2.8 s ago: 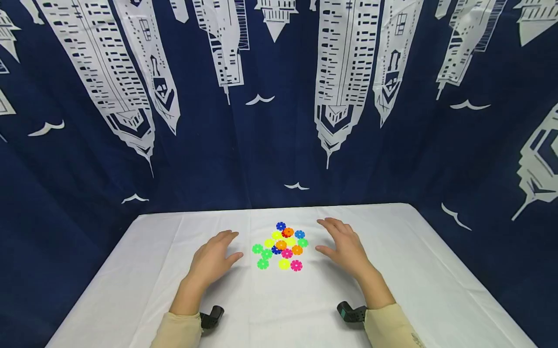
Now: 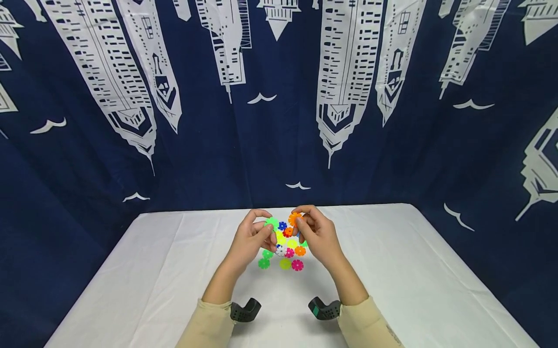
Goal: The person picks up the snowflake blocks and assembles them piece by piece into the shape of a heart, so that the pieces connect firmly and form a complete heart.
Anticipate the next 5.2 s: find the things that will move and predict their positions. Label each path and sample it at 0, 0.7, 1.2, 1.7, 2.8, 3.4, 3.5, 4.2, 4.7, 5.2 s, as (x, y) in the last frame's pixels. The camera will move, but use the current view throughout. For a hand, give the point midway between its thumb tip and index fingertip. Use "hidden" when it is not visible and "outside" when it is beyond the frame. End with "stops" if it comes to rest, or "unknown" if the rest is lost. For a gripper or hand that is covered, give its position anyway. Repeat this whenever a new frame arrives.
green snowflake block: (271, 224) (280, 227) (282, 229) (281, 227) (287, 224) (289, 224) (290, 224) (288, 227) (287, 227) (281, 232)
white snowflake block: (281, 250) (281, 250) (281, 250) (281, 250) (281, 250) (281, 250) (281, 250) (274, 241) (270, 235) (280, 223)
left hand: (278, 222) (287, 225) (288, 226) (288, 224) (287, 238) (288, 250) (288, 253) (287, 260) (278, 236) (284, 227)
right hand: (300, 217) (298, 220) (296, 221) (294, 223) (298, 223) (301, 223) (300, 224) (298, 226) (297, 227) (291, 232)

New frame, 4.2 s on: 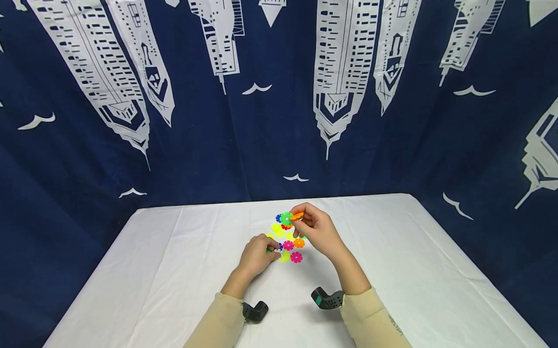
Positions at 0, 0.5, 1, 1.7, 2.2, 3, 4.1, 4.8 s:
orange snowflake block: (297, 216) (296, 216) (290, 222) (288, 224) (289, 231) (289, 235) (285, 236) (284, 238)
white snowflake block: (273, 235) (268, 228) (278, 216) (287, 213) (291, 219) (292, 217) (286, 218) (285, 219)
left hand: (286, 252) (276, 229) (282, 219) (283, 220) stops

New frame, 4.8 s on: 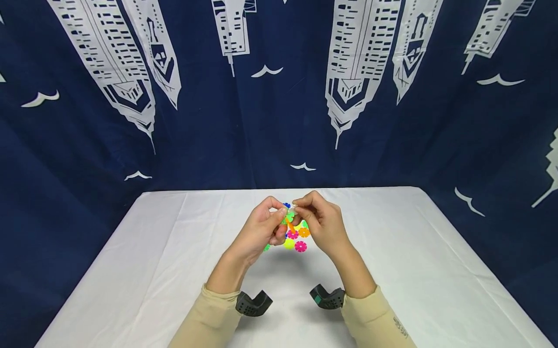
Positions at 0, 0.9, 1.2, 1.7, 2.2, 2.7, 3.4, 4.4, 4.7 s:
green snowflake block: (288, 217) (291, 227) (290, 227) (278, 218) (278, 217) stops
orange snowflake block: (290, 227) hidden hidden (291, 217) (290, 214) stops
white snowflake block: (292, 209) (292, 220) (292, 218) (275, 209) stops
orange snowflake block: (303, 232) (303, 232) (303, 232) (303, 232) (303, 232) (306, 233) (311, 210) (301, 206) (299, 206)
left hand: (292, 213) (310, 231) (309, 231) (293, 219) (299, 216) stops
right hand: (300, 209) (299, 217) (299, 214) (312, 208) (308, 229) (310, 233) (316, 208) (305, 203) (303, 204)

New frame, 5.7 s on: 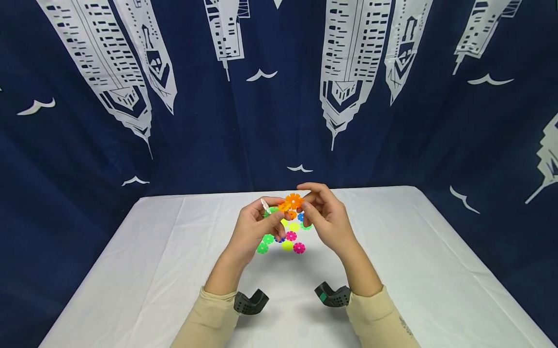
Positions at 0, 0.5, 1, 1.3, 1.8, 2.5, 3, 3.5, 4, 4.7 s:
green snowflake block: (271, 212) (274, 211) (276, 215) (279, 218) (279, 221) (280, 223) (278, 223) (279, 224) (280, 225) (282, 230)
orange snowflake block: (284, 207) (285, 207) (286, 211) (287, 214) (280, 208) hidden hidden hidden hidden (281, 218)
white snowflake block: (265, 205) (266, 209) (268, 214) (270, 220) hidden hidden hidden hidden hidden (269, 231)
orange snowflake block: (293, 201) (292, 200) (292, 205) (291, 207) (282, 197) (281, 199) (280, 199) (281, 200) (283, 200) (280, 205)
pink snowflake block: (299, 247) (299, 247) (299, 247) (299, 247) (299, 247) (300, 246) (302, 216) (305, 200) (299, 202) (294, 204)
right hand: (305, 197) (305, 200) (303, 204) (303, 204) (304, 229) (307, 246) (309, 218) (307, 201) (302, 205) (298, 206)

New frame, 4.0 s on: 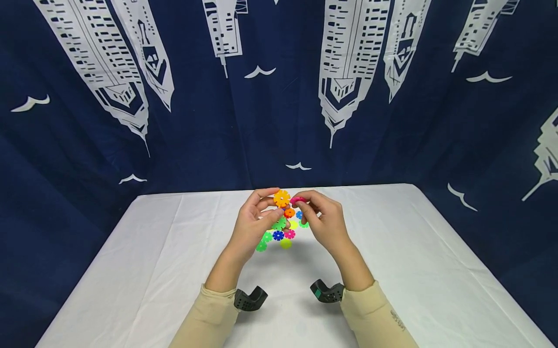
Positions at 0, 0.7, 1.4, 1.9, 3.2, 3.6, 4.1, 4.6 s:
green snowflake block: (279, 222) (280, 228) (281, 234) (278, 237) (279, 233) (279, 231) (275, 232) (273, 233)
orange snowflake block: (282, 198) (279, 203) (279, 208) (278, 208) (278, 207) (274, 207) (269, 207) (269, 208)
pink snowflake block: (298, 200) (293, 202) (290, 204) (287, 208) (288, 207) (288, 206) (283, 204) (282, 206)
right hand: (300, 202) (296, 203) (295, 206) (294, 208) (299, 207) (298, 209) (300, 204) (299, 218)

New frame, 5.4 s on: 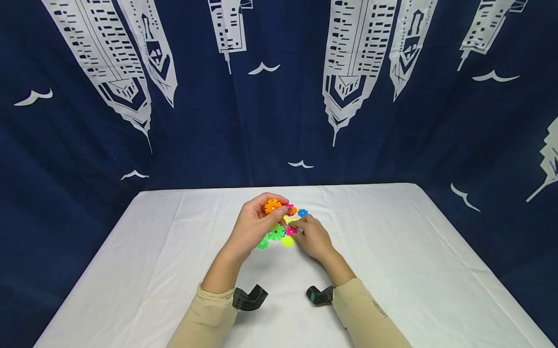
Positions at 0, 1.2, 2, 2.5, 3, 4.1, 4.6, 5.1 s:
pink snowflake block: (291, 231) (300, 205) (300, 198) (295, 203) (291, 204) (287, 203) (283, 202) (282, 202)
right hand: (296, 231) (304, 206) (305, 195) (301, 200) (299, 201) (298, 198) (300, 199) (297, 217)

